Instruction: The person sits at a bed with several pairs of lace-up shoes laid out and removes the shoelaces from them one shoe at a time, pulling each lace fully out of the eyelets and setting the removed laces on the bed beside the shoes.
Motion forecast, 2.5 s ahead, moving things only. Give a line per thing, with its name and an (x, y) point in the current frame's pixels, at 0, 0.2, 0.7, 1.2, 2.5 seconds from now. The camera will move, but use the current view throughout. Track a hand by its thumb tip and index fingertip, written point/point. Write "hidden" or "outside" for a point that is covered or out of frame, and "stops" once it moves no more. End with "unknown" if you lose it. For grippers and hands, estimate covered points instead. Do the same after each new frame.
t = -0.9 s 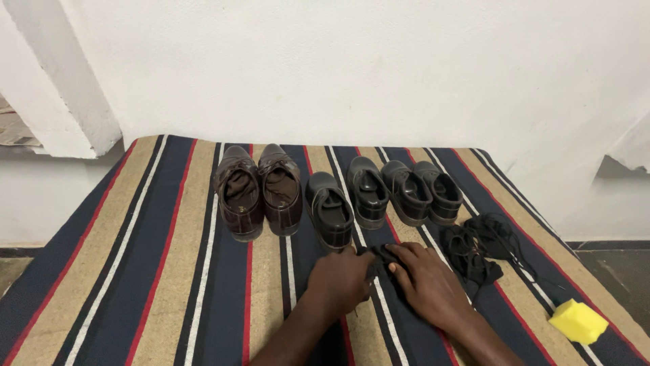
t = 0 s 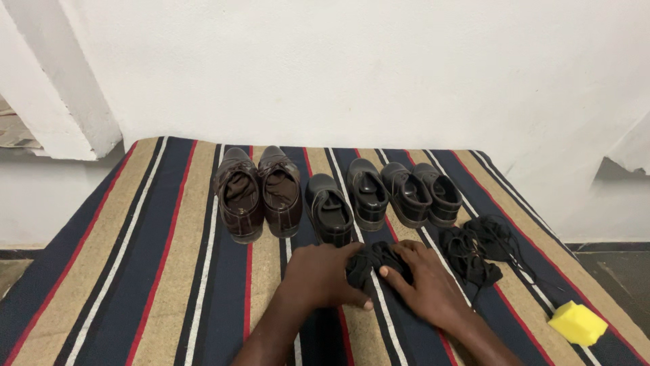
bundle of black shoelaces: (376, 263) (378, 268) (381, 271) (378, 265) (361, 234)
black leather shoe: (329, 210) (329, 210) (329, 210) (328, 207) (336, 196)
left hand: (365, 309)/(360, 252) (365, 291)/(366, 255) (383, 303)/(374, 255) (345, 255)/(331, 215) (321, 248)/(313, 219)
right hand: (384, 271)/(391, 243) (380, 283)/(383, 245) (391, 277)/(390, 250) (376, 281)/(382, 240) (367, 249)/(365, 225)

